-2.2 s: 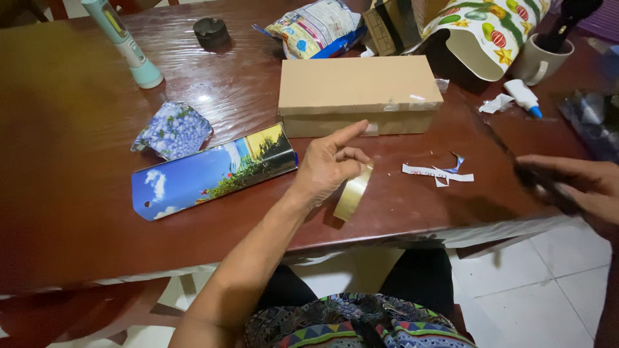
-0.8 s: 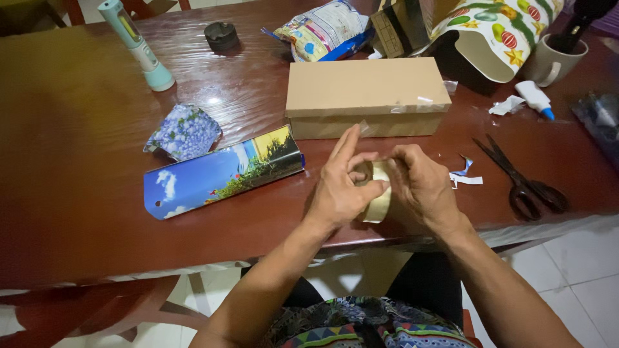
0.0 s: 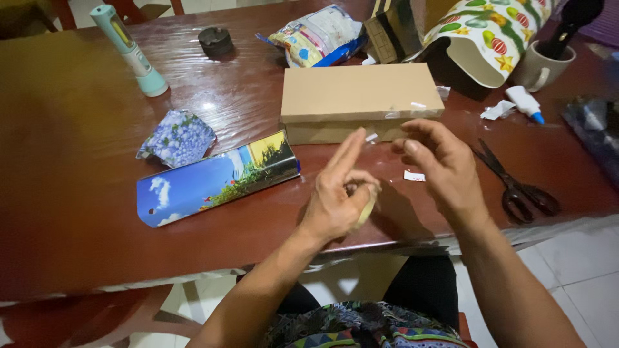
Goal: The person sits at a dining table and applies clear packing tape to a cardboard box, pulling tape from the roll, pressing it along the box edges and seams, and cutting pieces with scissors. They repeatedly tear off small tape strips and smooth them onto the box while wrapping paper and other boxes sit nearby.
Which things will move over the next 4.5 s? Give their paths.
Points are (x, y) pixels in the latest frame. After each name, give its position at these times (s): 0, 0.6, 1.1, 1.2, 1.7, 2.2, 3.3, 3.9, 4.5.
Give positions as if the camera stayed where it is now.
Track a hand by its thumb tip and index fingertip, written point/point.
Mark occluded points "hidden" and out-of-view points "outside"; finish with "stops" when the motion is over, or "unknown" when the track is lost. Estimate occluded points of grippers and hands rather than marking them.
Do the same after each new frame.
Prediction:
roll of clear tape: (366, 205) (380, 204) (361, 180) (360, 181) (359, 178) (358, 181) (356, 184) (357, 185) (376, 179)
small strip of clear tape: (371, 138) (430, 123) (450, 52) (442, 52) (424, 64) hidden hidden (431, 65) (431, 65)
left hand: (365, 186)/(358, 133) (382, 193)/(379, 131) (374, 153)/(357, 100) (372, 157)/(356, 105) (370, 160)/(362, 109) (371, 162)/(362, 110) (369, 162)/(364, 110) (369, 163)/(364, 112) (379, 170)/(363, 111)
right hand: (410, 146)/(404, 131) (437, 132)/(432, 130) (455, 63)/(457, 65) (448, 64)/(451, 66) (430, 77)/(434, 79) (421, 83)/(435, 81) (431, 77)/(436, 80) (456, 41)/(474, 28) (386, 156)/(381, 145)

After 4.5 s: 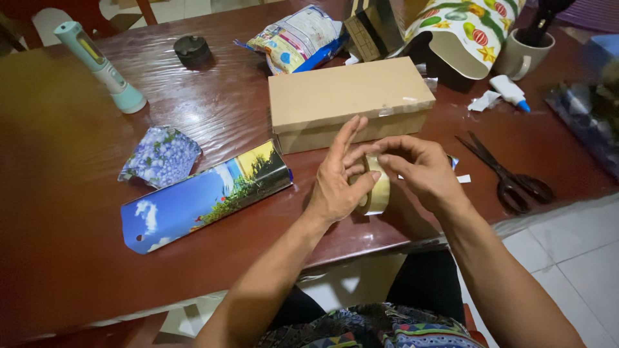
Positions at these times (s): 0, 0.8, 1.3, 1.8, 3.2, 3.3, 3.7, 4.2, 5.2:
roll of clear tape: (373, 185) (357, 192) (355, 185) (358, 190) (345, 180) (345, 177) (340, 190) (333, 186) (333, 196)
black scissors: (504, 176) (504, 176) (504, 176) (504, 176) (583, 192) (559, 196) (450, 215) (449, 214) (441, 202)
left hand: (376, 176)/(356, 116) (366, 173)/(372, 149) (355, 175)/(344, 121) (365, 176)/(376, 155) (350, 165)/(363, 128) (341, 162)/(357, 128) (352, 161)/(371, 134) (345, 161)/(362, 135) (349, 172)/(366, 149)
right hand: (382, 159)/(375, 148) (380, 148)/(381, 147) (376, 146)/(376, 144) (386, 144)/(380, 145) (574, 215)/(580, 195) (558, 215)/(556, 181) (480, 252)/(445, 211) (499, 241)/(450, 209) (475, 214)/(445, 199)

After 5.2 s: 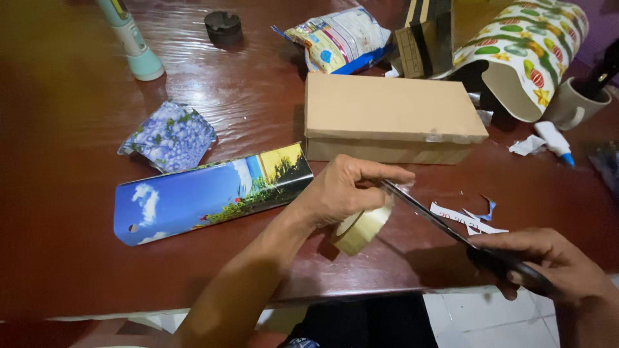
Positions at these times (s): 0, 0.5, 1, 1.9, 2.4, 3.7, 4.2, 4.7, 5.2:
roll of clear tape: (362, 224) (362, 221) (358, 212) (372, 222) (359, 217) (357, 214) (350, 199) (362, 190) (372, 191)
black scissors: (471, 247) (466, 249) (548, 216) (539, 233) stops
small strip of clear tape: (404, 184) (402, 184) (381, 148) (407, 146) (445, 130) (450, 81) (457, 80) (467, 79) (467, 79)
left hand: (385, 201)/(410, 179) (382, 197)/(408, 169) (373, 179)/(386, 133) (397, 193)/(407, 138) (378, 181)/(369, 124) (376, 179)/(379, 130) (356, 164)/(351, 120) (359, 158)/(346, 110) (382, 176)/(356, 121)
right hand: (510, 270)/(474, 244) (502, 270)/(469, 244) (540, 250)/(515, 219) (450, 178)/(438, 164) (474, 139)/(468, 140) (453, 84)/(475, 89) (439, 107)/(428, 102) (371, 157)/(368, 139) (381, 147)/(381, 145)

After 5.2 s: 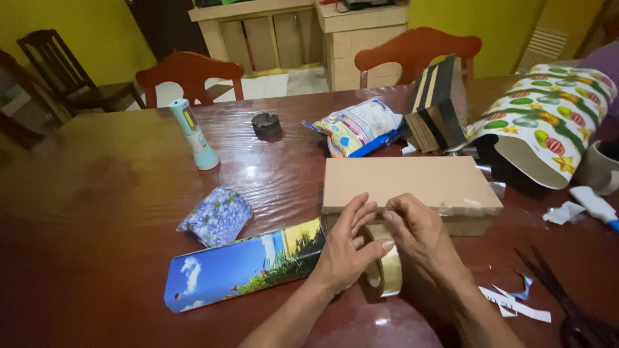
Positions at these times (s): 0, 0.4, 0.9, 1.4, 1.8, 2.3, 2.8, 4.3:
roll of clear tape: (383, 260) (384, 260) (387, 262) (380, 256) (388, 277) (374, 272) (375, 275) (387, 277)
left hand: (388, 246)/(363, 197) (393, 253)/(363, 194) (398, 255)/(365, 195) (399, 261)/(376, 214) (397, 245)/(389, 239) (391, 248)/(368, 200) (392, 249)/(356, 199) (382, 258)/(394, 222)
right hand: (389, 218)/(389, 216) (399, 224)/(385, 214) (390, 235)/(390, 233) (385, 220)/(390, 216) (395, 210)/(399, 209) (386, 218)/(390, 214) (398, 233)/(388, 222) (396, 210)/(394, 212)

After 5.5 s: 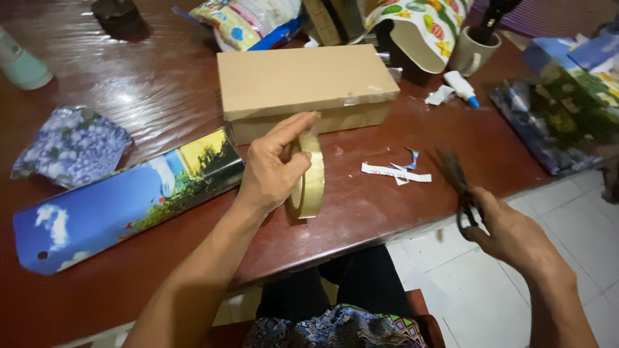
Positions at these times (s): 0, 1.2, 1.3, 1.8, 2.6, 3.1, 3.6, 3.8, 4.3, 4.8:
roll of clear tape: (307, 177) (297, 197) (298, 196) (305, 203) (303, 206) (304, 202) (302, 209) (304, 211) (289, 197) (286, 186)
black scissors: (464, 196) (406, 186) (402, 180) (409, 184) (412, 179) (371, 196) (349, 190) stops
small strip of clear tape: hidden hidden hidden hidden (310, 135) (308, 120) (314, 127) (322, 129) (344, 112) (320, 105)
left hand: (301, 159)/(312, 118) (300, 159)/(319, 128) (298, 162)/(318, 131) (303, 170)/(323, 131) (306, 162)/(312, 121) (306, 158)/(304, 111) (309, 163)/(315, 116) (310, 167)/(319, 121) (283, 156)/(222, 87) (272, 137)/(199, 87)
right hand: (469, 232)/(477, 196) (437, 217)/(406, 175) (440, 208)/(409, 169) (436, 201)/(406, 168) (449, 191)/(418, 167) (387, 216)/(382, 189) (352, 151)/(342, 141) (332, 135)/(325, 132) (355, 123)/(351, 121) (331, 101)/(329, 108)

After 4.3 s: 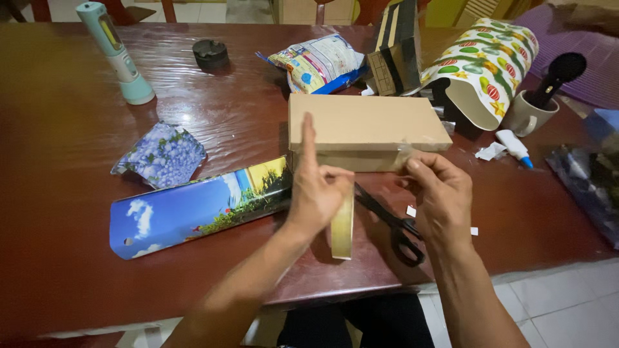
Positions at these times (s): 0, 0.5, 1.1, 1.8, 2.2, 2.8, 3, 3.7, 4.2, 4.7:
roll of clear tape: (341, 218) (338, 209) (352, 233) (358, 240) (359, 242) (382, 234) (385, 227) (387, 228) (380, 239) (381, 233)
plain brown cardboard box: (367, 130) (367, 130) (386, 130) (387, 132) (394, 130) stops
small strip of clear tape: (404, 152) (378, 143) (385, 150) (396, 149) stops
left hand: (341, 182)/(302, 118) (333, 164)/(281, 114) (354, 181)/(314, 125) (362, 187)/(332, 125) (361, 191)/(333, 131) (370, 200)/(362, 146) (371, 203)/(369, 151) (405, 217)/(394, 172) (391, 210)/(390, 197) (391, 215)/(404, 193)
right hand: (411, 162)/(406, 161) (386, 141)/(384, 147) (391, 142)/(393, 153) (404, 137)/(391, 153) (418, 170)/(403, 176) (392, 202)/(391, 192) (391, 202)/(390, 191) (404, 186)/(402, 183) (418, 177)/(416, 175) (409, 175)/(404, 176)

